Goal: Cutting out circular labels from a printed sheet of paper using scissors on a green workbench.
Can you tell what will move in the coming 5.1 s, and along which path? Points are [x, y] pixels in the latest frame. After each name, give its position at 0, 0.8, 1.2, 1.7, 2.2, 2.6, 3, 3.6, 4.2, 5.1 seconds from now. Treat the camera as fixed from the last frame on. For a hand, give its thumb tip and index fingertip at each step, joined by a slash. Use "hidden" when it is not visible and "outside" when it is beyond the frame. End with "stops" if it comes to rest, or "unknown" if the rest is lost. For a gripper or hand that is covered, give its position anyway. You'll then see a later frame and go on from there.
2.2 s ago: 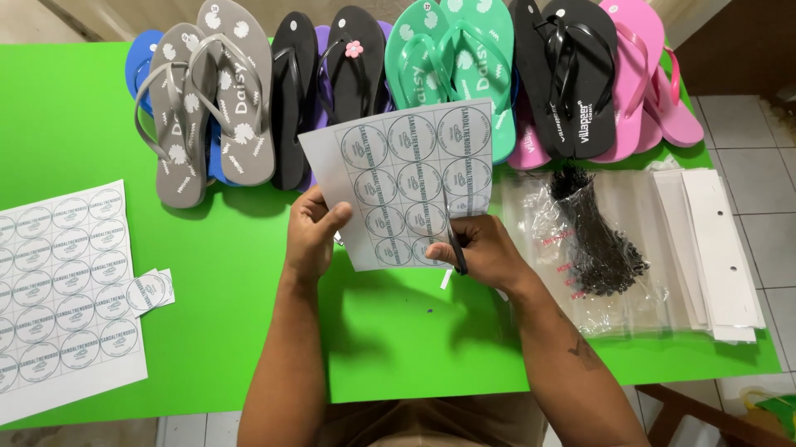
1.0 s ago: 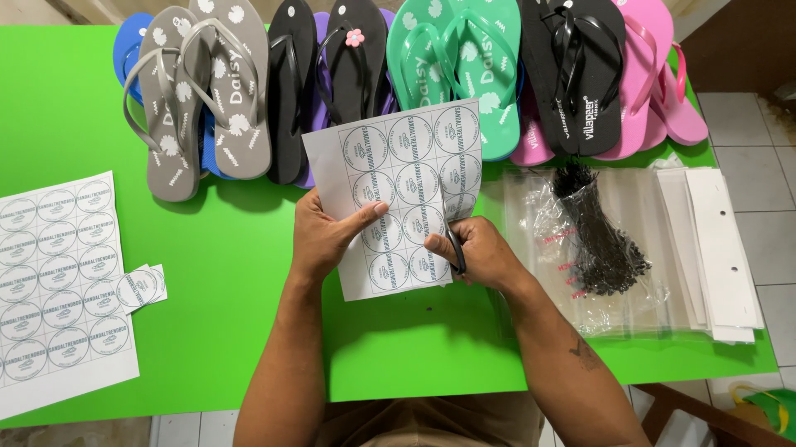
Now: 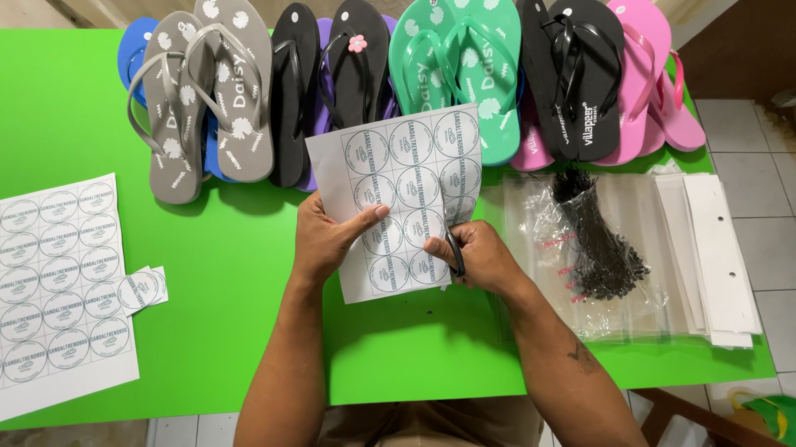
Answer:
printed sheet of circular labels: [391, 205] [395, 211] [394, 211] [393, 208] [398, 215] stops
left hand: [395, 206]/[375, 199] [396, 215]/[380, 205] [395, 214]/[379, 207] [396, 211]/[378, 205] [401, 218]/[384, 211] stops

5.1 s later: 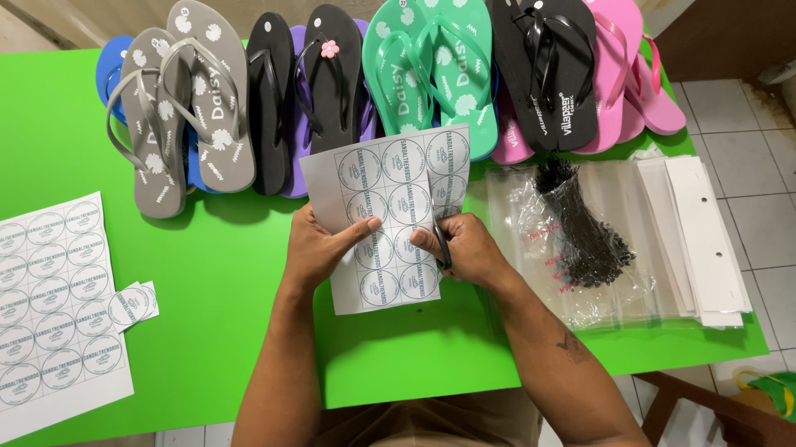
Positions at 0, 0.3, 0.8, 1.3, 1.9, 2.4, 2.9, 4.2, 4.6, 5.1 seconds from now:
printed sheet of circular labels: [382, 220] [385, 224] [386, 225] [383, 227] [388, 235] [387, 235] [387, 235] [389, 243] stops
left hand: [384, 220]/[368, 211] [388, 224]/[371, 216] [387, 224]/[371, 217] [384, 227]/[370, 220] [389, 235]/[376, 225] [392, 234]/[379, 226] [392, 233]/[378, 227] [393, 238]/[382, 230] stops
right hand: [404, 233]/[436, 260] [406, 230]/[435, 258] [407, 229]/[436, 259] [407, 227]/[437, 258] [413, 221]/[439, 254] [413, 223]/[438, 254] [410, 225]/[439, 255] [416, 218]/[442, 252] stops

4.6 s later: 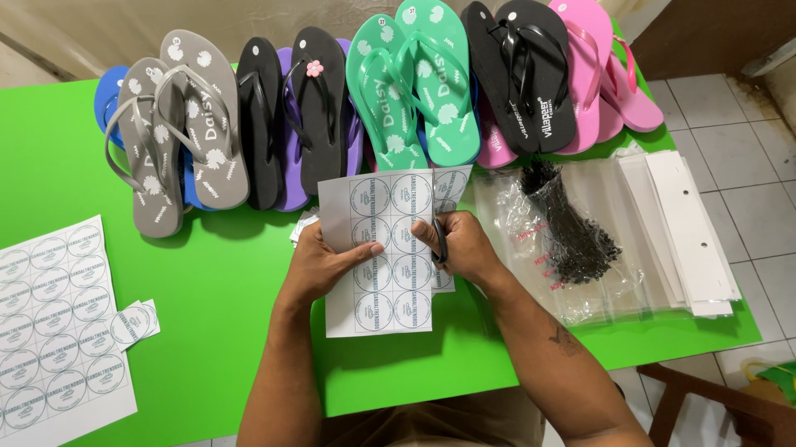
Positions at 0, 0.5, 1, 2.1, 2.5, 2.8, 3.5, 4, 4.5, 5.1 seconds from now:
black-handled scissors: [438, 227] [437, 227] [451, 205] [463, 192] [485, 192] [462, 199] [448, 214] [413, 243] [412, 254] [411, 256]
printed sheet of circular labels: [381, 252] [380, 252] [363, 234] [254, 280] stops
paper strip of four circular labels: hidden hidden [435, 243] [427, 234] [404, 217] [353, 198] [350, 239] [323, 230] [338, 229] [338, 230]
left hand: [384, 247]/[372, 238] [386, 246]/[374, 236] [361, 228]/[353, 222] [367, 241]/[340, 210] [404, 232]/[396, 233] [372, 205]/[366, 211] [413, 228]/[408, 228] [369, 224]/[363, 216] [383, 222]/[384, 221] [383, 224]/[383, 222]
right hand: [408, 221]/[433, 253] [406, 223]/[434, 254] [423, 201]/[428, 230] [441, 194]/[469, 178] [452, 184]/[468, 178] [426, 203]/[446, 184] [418, 232]/[430, 196] [392, 249]/[408, 278] [391, 260]/[407, 280] [387, 264]/[407, 283]

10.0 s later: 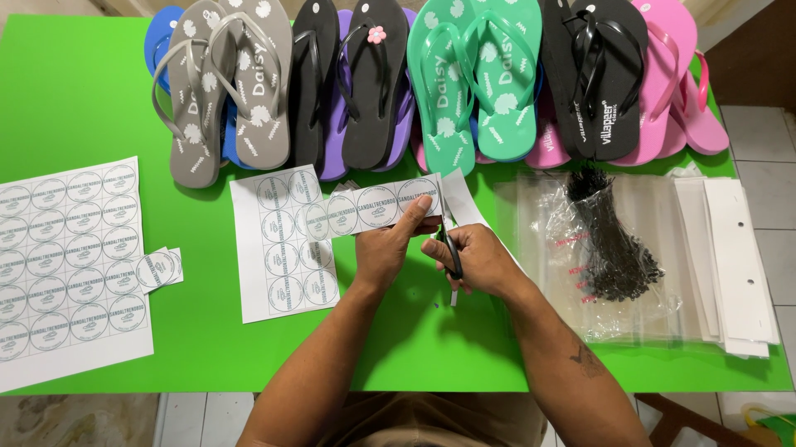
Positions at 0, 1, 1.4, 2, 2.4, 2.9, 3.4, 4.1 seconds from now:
black-handled scissors: [446, 236] [450, 235] [448, 235] [452, 233] [450, 233] [488, 210] [482, 213] [512, 201]
paper strip of four circular labels: [374, 206] [377, 206] [376, 207] [381, 207] [380, 208] [359, 207] [387, 213] [401, 199]
left hand: [429, 204]/[424, 204] [436, 208]/[426, 204] [432, 208]/[422, 205] [433, 213]/[421, 206] [432, 216]/[419, 209] [404, 202]/[402, 202] [443, 209]/[431, 225] [425, 207]/[419, 220]
right hand: [420, 242]/[439, 269] [423, 238]/[441, 267] [421, 238]/[440, 267] [424, 236]/[442, 264] [423, 237]/[443, 265] [479, 191]/[458, 230] [443, 221]/[465, 196] [470, 198]/[493, 178]

